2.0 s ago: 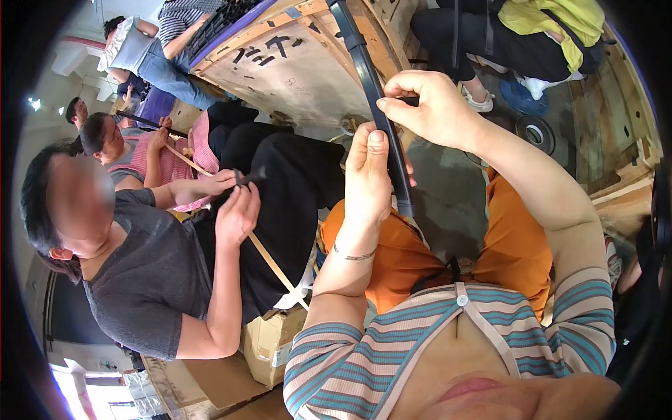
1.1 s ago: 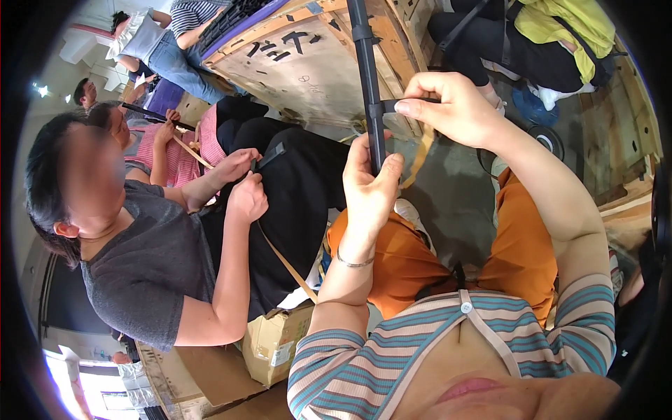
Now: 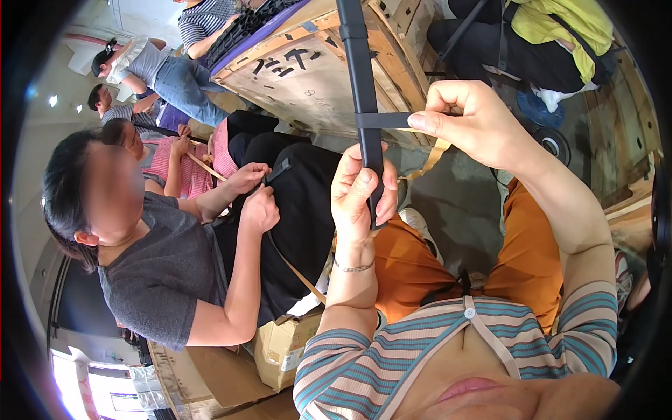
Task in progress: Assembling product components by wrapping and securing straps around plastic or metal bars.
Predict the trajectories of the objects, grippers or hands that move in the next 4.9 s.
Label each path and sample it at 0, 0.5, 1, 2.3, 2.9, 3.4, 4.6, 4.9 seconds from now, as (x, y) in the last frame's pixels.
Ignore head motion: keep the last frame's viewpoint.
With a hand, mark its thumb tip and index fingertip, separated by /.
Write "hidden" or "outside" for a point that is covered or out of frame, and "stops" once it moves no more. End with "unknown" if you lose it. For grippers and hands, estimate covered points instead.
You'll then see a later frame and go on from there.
long black bar with tape bands: (364, 97) (340, 105) (350, 118) (346, 136) (366, 129) (356, 93) (366, 77) (380, 60)
black tape strip with yellow backing: (404, 121) (395, 123) (395, 133) (382, 151) (398, 146) (399, 142) (396, 135) (414, 135)
left hand: (367, 169)/(381, 144) (332, 176)/(361, 159) (357, 181)/(367, 197) (341, 177)/(348, 233) (356, 168)/(390, 200) (355, 150)/(382, 166) (365, 143)/(386, 161) (379, 139)/(398, 158)
right hand: (414, 121)/(438, 133) (410, 122)/(445, 127) (410, 133)/(447, 133) (389, 155)/(436, 144) (385, 163)/(388, 163) (392, 159)/(384, 143) (387, 150)/(394, 144) (406, 149)/(409, 144)

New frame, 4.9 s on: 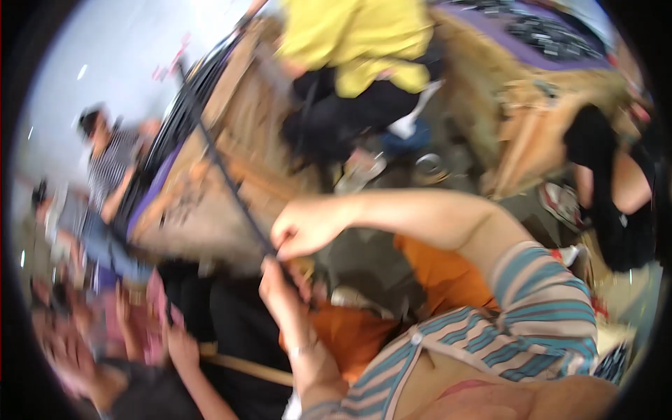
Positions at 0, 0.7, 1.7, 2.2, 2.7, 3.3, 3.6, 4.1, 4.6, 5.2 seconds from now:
long black bar with tape bands: (235, 194) (238, 253) (224, 257) (164, 253) (143, 197) (122, 185) hidden hidden hidden hidden
black tape strip with yellow backing: (286, 241) (272, 255) (242, 266) (286, 236) (304, 241) (307, 250) (308, 237) (316, 224) (312, 199) (302, 176)
left hand: (264, 259)/(287, 266) (243, 279)/(280, 287) (235, 275)/(258, 302) (176, 275)/(189, 252) (147, 198)/(155, 200) (120, 196)/(118, 203) (160, 151)/(158, 156) (138, 165)/(131, 152) (177, 196)/(176, 201) (154, 212)/(166, 219)
right hand: (284, 256)/(287, 250) (268, 267)/(274, 262) (238, 277)/(238, 276) (291, 244)/(294, 243) (307, 251)/(305, 245) (313, 260)/(307, 253) (315, 247)/(308, 239) (320, 236)/(318, 227) (307, 209)/(312, 202) (306, 180)/(304, 187)

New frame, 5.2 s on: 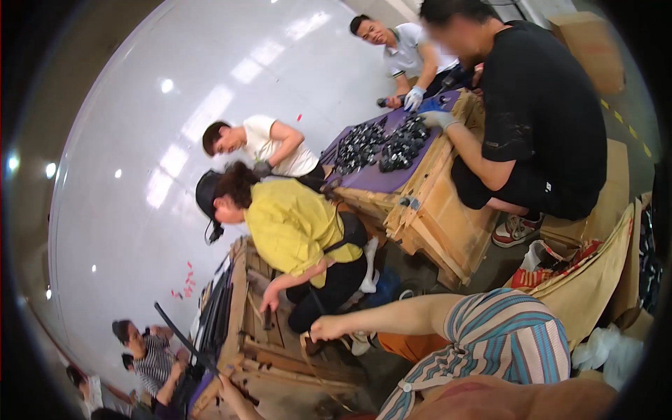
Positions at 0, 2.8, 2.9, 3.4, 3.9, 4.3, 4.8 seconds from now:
long black bar: (206, 362) (281, 356) stops
black tape strip with yellow backing: (309, 336) (278, 336) (278, 336) (278, 337) (279, 335) (280, 333) (271, 330)
left hand: (219, 372)/(228, 377) (297, 375)/(303, 373) (297, 375)/(303, 373) (297, 376)/(303, 374) (302, 375)/(304, 375) (301, 368)/(305, 372) (288, 368)/(299, 367)
right hand: (311, 337)/(313, 342) (269, 335)/(272, 334) (269, 335)/(272, 334) (269, 336)/(272, 335) (271, 336)/(275, 335) (268, 333)/(273, 331) (272, 329)/(278, 329)

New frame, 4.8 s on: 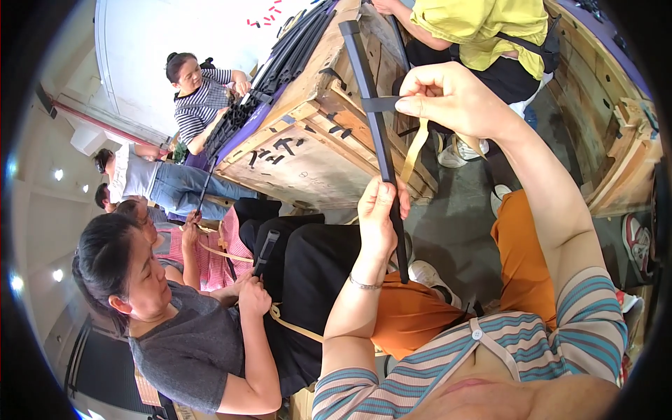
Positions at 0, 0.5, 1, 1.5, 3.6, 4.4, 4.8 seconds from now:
long black bar: (382, 150) (373, 149) (370, 155) (361, 162) (350, 177) (374, 155) (391, 150)
black tape strip with yellow backing: (397, 104) (390, 99) (401, 98) (394, 107) (402, 105) (428, 128) (440, 139)
left hand: (385, 182)/(400, 185) (369, 189)/(396, 188) (370, 193)/(393, 193) (362, 195)/(384, 194) (345, 198)/(382, 204) (364, 161)/(396, 171) (383, 177)/(408, 182)
right hand: (402, 105)/(410, 110) (398, 100)/(410, 102) (414, 97)/(435, 101) (406, 107)/(430, 109) (417, 105)/(418, 101) unknown

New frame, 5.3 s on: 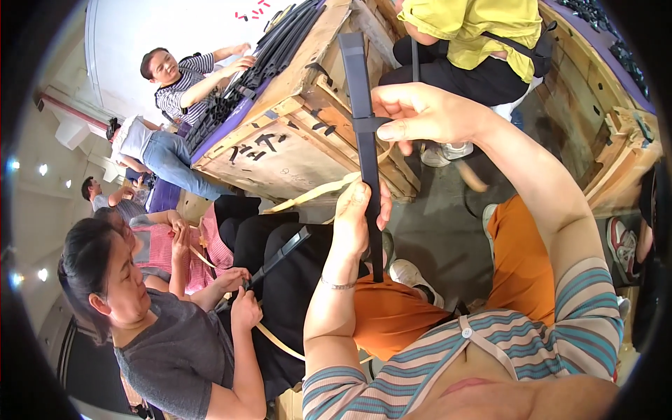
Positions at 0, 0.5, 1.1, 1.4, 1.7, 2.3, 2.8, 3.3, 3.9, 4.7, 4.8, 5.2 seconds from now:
long black bar: (369, 161) (359, 159) (362, 154) (365, 155) (369, 164) (379, 175) (315, 180) (303, 193) (297, 190) (366, 188) stops
black tape strip with yellow backing: (386, 124) (384, 116) (387, 111) (385, 108) (376, 111) (387, 135) (384, 135) (361, 177) (354, 174) (375, 155) (379, 154) (374, 171)
left hand: (360, 182)/(383, 189) (354, 179)/(375, 187) (354, 176)/(380, 186) (354, 174)/(385, 194) (356, 174)/(388, 200) (370, 189)/(389, 226) (331, 181)/(356, 174) (329, 170)/(339, 179) (327, 170)/(335, 173) (365, 190)/(379, 180) (364, 191)/(379, 183) (359, 190)/(377, 180)
right hand: (381, 135)/(365, 126) (380, 118)/(386, 123) (385, 113)/(384, 117) (375, 108)/(376, 115) (365, 107)/(368, 118) (366, 106)/(345, 115) (377, 109)/(340, 114) (357, 162)/(330, 163) (368, 172)/(360, 163) (381, 153)/(392, 156) (386, 155)/(392, 153) (374, 169)/(381, 171)

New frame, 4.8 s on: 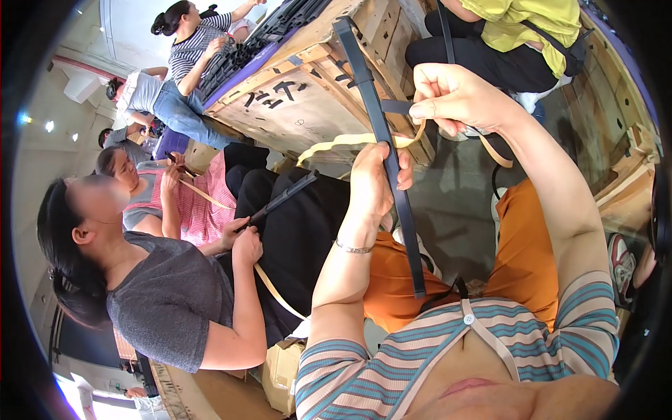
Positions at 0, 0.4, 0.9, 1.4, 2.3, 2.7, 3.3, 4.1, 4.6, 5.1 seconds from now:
long black bar: (385, 147) (384, 144) (375, 145) (372, 147) (383, 136) (388, 120) (379, 118) (382, 122) (372, 121) (372, 126)
black tape strip with yellow backing: (406, 108) (399, 125) (390, 130) (388, 133) (393, 127) (405, 102) (405, 100) (406, 102) (398, 102) (391, 112)
left hand: (384, 145)/(401, 140) (380, 142)/(400, 136) (369, 144)/(392, 147) (366, 145)/(390, 149) (378, 136)/(404, 134) (381, 146)/(398, 157) (392, 145)/(389, 149) (373, 150)/(398, 153) (365, 141)/(390, 148) (370, 150)/(389, 159)
right hand: (415, 109)/(421, 109) (400, 122)/(406, 126) (384, 129)/(394, 134) (380, 130)/(394, 134) (384, 128)/(390, 132) (408, 98)/(402, 95) (412, 104)/(420, 112) (411, 101)/(433, 112) (404, 101)/(437, 102) (397, 112)/(433, 110)

